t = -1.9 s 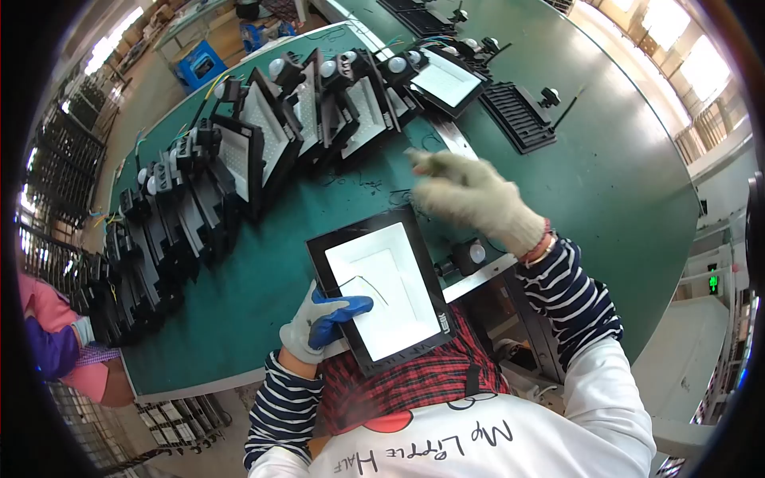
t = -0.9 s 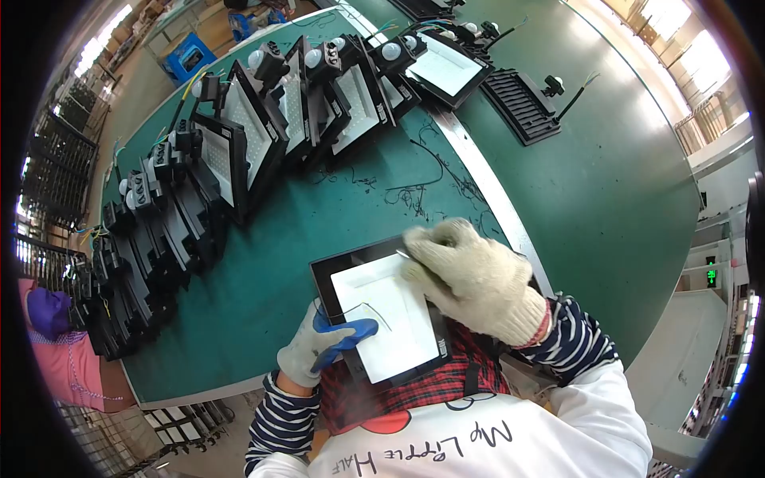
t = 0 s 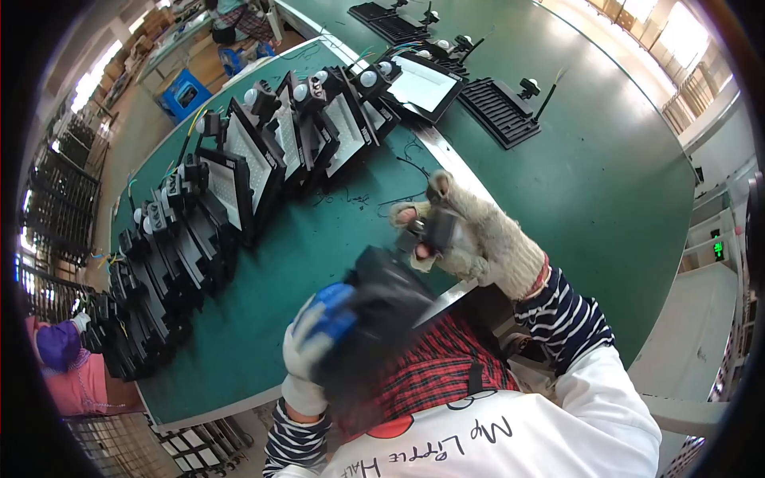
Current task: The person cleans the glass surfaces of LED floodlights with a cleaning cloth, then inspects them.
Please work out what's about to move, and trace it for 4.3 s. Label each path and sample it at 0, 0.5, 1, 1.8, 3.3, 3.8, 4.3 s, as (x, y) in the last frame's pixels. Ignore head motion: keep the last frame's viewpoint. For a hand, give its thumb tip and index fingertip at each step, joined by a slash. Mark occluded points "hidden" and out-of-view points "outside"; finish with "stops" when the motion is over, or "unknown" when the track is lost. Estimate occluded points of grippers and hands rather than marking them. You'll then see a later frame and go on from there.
black LED floodlight with sensor: (371, 325) (380, 303) (401, 293) (422, 287) (404, 283) (398, 297) (473, 247)
small metal scraper blade: (438, 229) (371, 238) hidden hidden (521, 230) (449, 286) hidden
left hand: (362, 341)/(350, 314) (402, 334)/(411, 318) (402, 288)/(414, 249) (386, 253)/(353, 213) (453, 268)/(459, 235) (396, 225)/(361, 191) (452, 208)/(410, 137)
right hand: (436, 168)/(409, 194) (381, 235)/(379, 212) (432, 235)/(406, 205) (419, 223)/(423, 218) (485, 215)/(462, 213) (427, 298)/(452, 243) (509, 234)/(526, 195)

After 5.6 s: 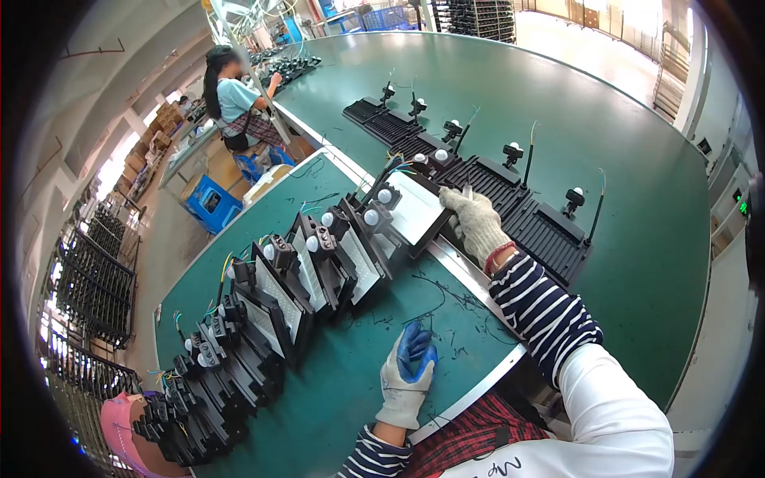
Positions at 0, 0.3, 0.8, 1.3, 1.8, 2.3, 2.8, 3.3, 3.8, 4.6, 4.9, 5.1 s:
black LED floodlight with sensor: (412, 208) (449, 210) (499, 276) (412, 368) (426, 376) (436, 379) (447, 430) (446, 429) (454, 430) (376, 378) (327, 381) (361, 411)
small metal scraper blade: hidden hidden hidden (476, 335) (459, 334) (443, 339) (444, 382) (406, 397) hidden hidden hidden (406, 365)
left hand: (430, 355)/(411, 323) (426, 355)/(407, 324) (453, 367)/(447, 330) (410, 394)/(414, 376) (428, 406)/(422, 387) (443, 410)/(420, 381) (438, 438)/(433, 408) (442, 435)/(434, 415) (442, 439)/(442, 412) (355, 422)/(360, 391) (328, 424)/(333, 396) (341, 460)/(333, 417)
right hand: (442, 192)/(448, 198) (486, 192)/(488, 196) (566, 253)/(560, 251) (488, 338)/(488, 325) (464, 347)/(467, 331) (449, 352)/(453, 338) (460, 387)/(452, 365) (419, 404)/(409, 377) (418, 389)/(408, 383) (422, 357)/(416, 350) (402, 430)/(415, 422) (415, 363)/(415, 354)

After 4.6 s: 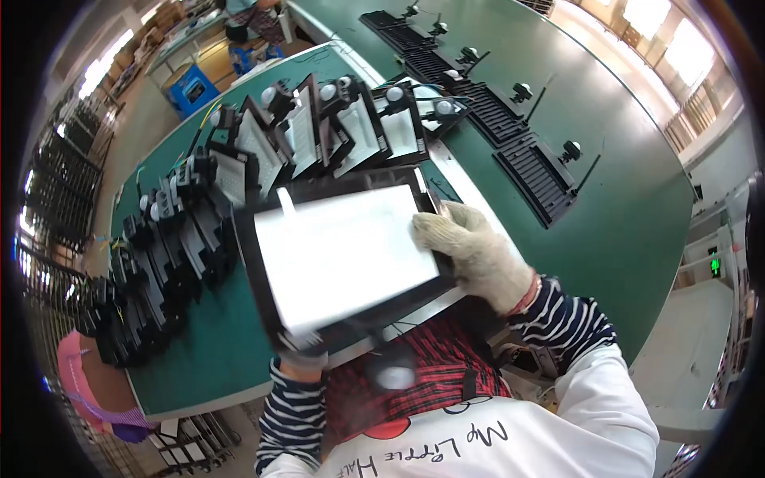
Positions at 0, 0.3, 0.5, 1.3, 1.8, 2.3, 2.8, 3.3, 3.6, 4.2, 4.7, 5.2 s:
black LED floodlight with sensor: (347, 257) (290, 256) (323, 298) (346, 321) (293, 279) (315, 309) (313, 295) (322, 301) (321, 291) (323, 307) (326, 312) (326, 314)
small metal scraper blade: hidden hidden (399, 227) hidden hidden (354, 206) (352, 261) (351, 317) (351, 349) (380, 202) (387, 203) (385, 207)
left hand: (313, 311)/(322, 276) (284, 303)/(293, 274) (293, 353)/(288, 299) (312, 364)/(317, 307) (264, 328)/(263, 284) (273, 340)/(308, 301) (277, 334)/(304, 291) (284, 334)/(310, 291) (284, 330)/(308, 281) (281, 329)/(323, 299) stops
right hand: (418, 221)/(406, 221) (379, 312)/(388, 310) (414, 219)/(407, 221) (404, 268)/(424, 279) (409, 374)/(423, 360) (370, 187)/(375, 233) (362, 331)/(370, 314) (367, 245)/(374, 257) (374, 347)/(385, 336) (395, 187)/(402, 232) (404, 186)/(408, 230) (398, 192)/(405, 233)

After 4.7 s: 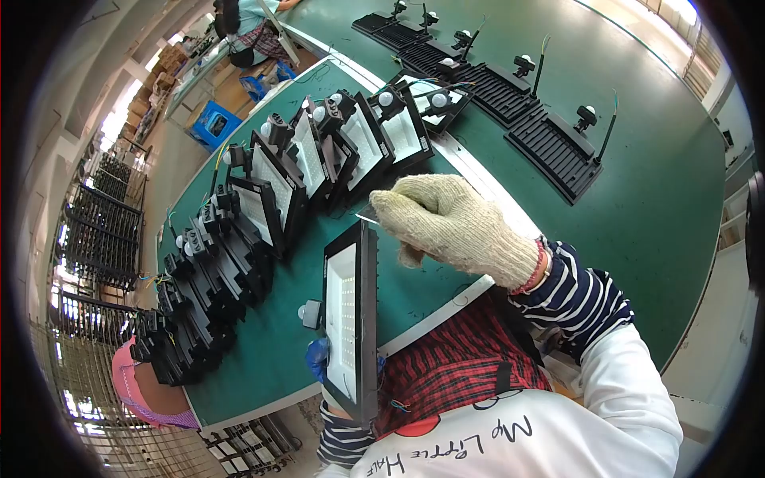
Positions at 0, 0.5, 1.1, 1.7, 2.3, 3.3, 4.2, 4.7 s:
black LED floodlight with sensor: (349, 318) (352, 320) (356, 322) (357, 300) (357, 283) (336, 282) (360, 293) (363, 297)
small metal scraper blade: (368, 216) (369, 219) (379, 216) (377, 292) hidden (450, 247) (423, 245) (434, 248)
left hand: (309, 343)/(338, 307) (306, 339)/(346, 306) (313, 350)/(344, 308) (312, 335)/(340, 287) (315, 321)/(339, 275) (358, 323)/(351, 295) (384, 350)/(393, 331) (397, 347)/(406, 327)
right hand: (376, 199)/(397, 237) (376, 204)/(397, 239) (388, 200)/(402, 237) (384, 281)/(399, 302) (418, 319)/(412, 330) (456, 258)/(454, 254) (428, 250)/(422, 225) (438, 257)/(441, 245)

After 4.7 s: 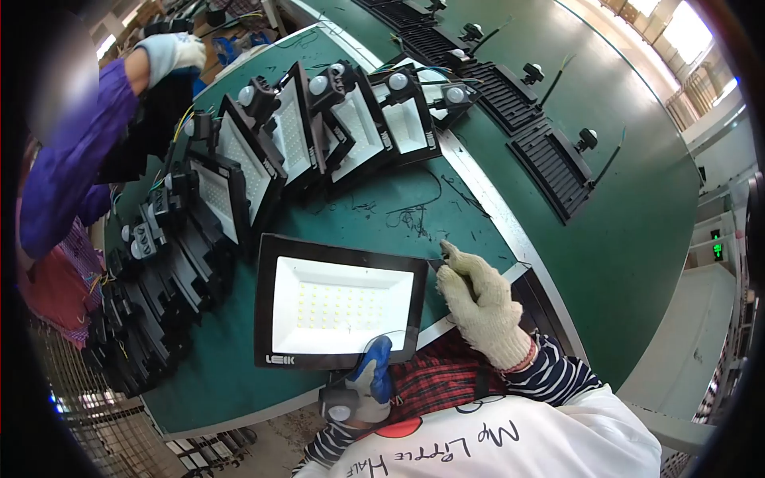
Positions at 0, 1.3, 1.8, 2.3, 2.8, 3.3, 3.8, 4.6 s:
black LED floodlight with sensor: (341, 306) (380, 289) (381, 292) (413, 321) (385, 318) (384, 348) (375, 334) (361, 336)
small metal scraper blade: (436, 264) (364, 211) (382, 227) hidden hidden hidden (443, 246) (431, 242)
left hand: (381, 363)/(389, 340) (389, 371)/(399, 340) (393, 379)/(396, 342) (406, 374)/(394, 336) (367, 377)/(355, 337) (353, 382)/(349, 335) (352, 384)/(349, 330) (329, 381)/(352, 317)
right hand: (443, 275)/(443, 260) (371, 220)/(371, 198) (393, 236)/(394, 228) (412, 268)/(391, 243) (442, 235)/(435, 202) (446, 183)/(449, 199) (455, 239)/(445, 227) (443, 222)/(440, 252)

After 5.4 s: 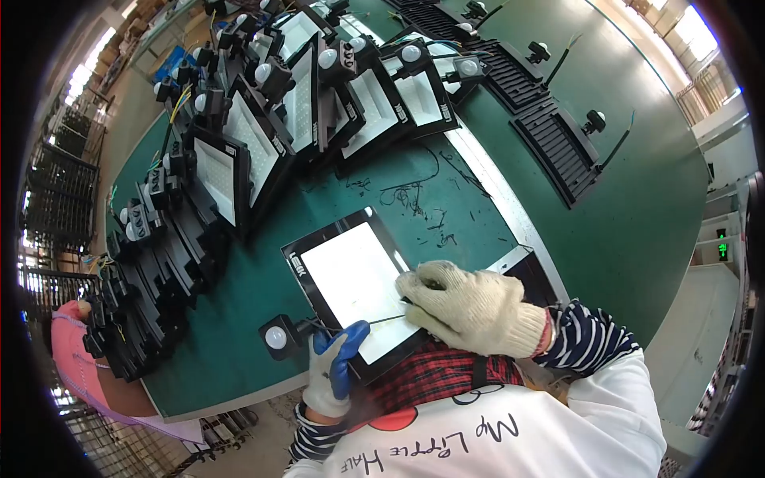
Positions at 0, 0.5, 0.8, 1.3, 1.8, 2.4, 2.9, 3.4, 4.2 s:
black LED floodlight with sensor: (359, 290) (359, 291) (368, 288) (367, 289) (366, 289) (366, 287) (364, 288) (330, 308) (329, 289)
small metal scraper blade: (408, 300) (350, 285) (367, 272) (394, 249) (374, 209) hidden hidden (365, 228) hidden
left hand: (343, 349)/(347, 322) (342, 340)/(345, 313) (335, 328)/(350, 308) (351, 335)/(335, 307) (359, 337)/(344, 311) (368, 345)/(349, 308) (345, 327)/(339, 298) (291, 341)/(320, 301) (285, 333)/(309, 290)
right hand: (416, 311)/(408, 280) (365, 303)/(365, 279) (405, 279)/(409, 257) (401, 268)/(407, 242) (382, 220)/(389, 202) (344, 262)/(352, 236) (409, 252)/(417, 238) (382, 228)/(375, 216) (405, 349)/(397, 328)

